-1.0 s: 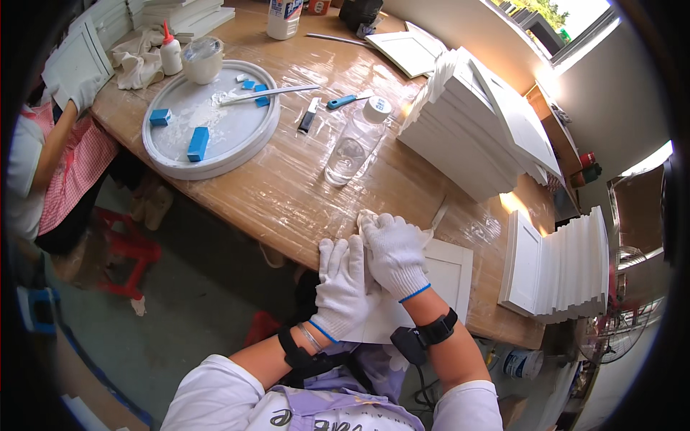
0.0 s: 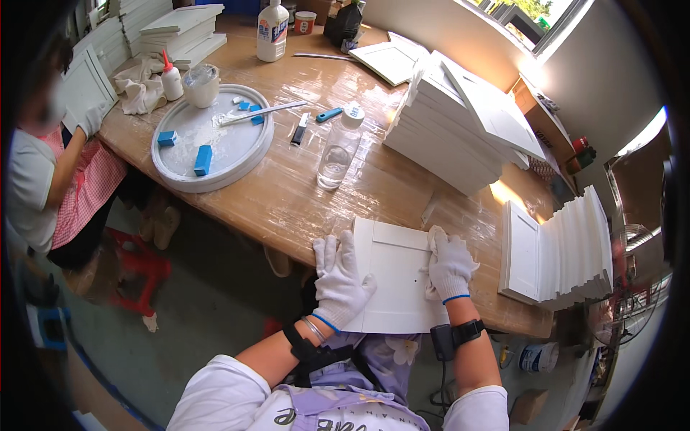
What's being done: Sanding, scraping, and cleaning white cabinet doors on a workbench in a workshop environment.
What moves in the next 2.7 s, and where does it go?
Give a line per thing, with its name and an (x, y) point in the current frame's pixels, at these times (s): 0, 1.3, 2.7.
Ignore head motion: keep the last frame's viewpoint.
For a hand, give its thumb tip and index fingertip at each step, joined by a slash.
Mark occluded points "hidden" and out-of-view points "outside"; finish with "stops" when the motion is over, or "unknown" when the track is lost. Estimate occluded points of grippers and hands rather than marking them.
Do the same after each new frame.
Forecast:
crumpled off-white rag: (436, 250) (452, 282) (452, 282)
white work glove with blue cuff: (452, 267) (266, 307) (272, 326)
left hand: (371, 278)/(345, 232) (256, 239)/(271, 227) (265, 266)/(278, 262)

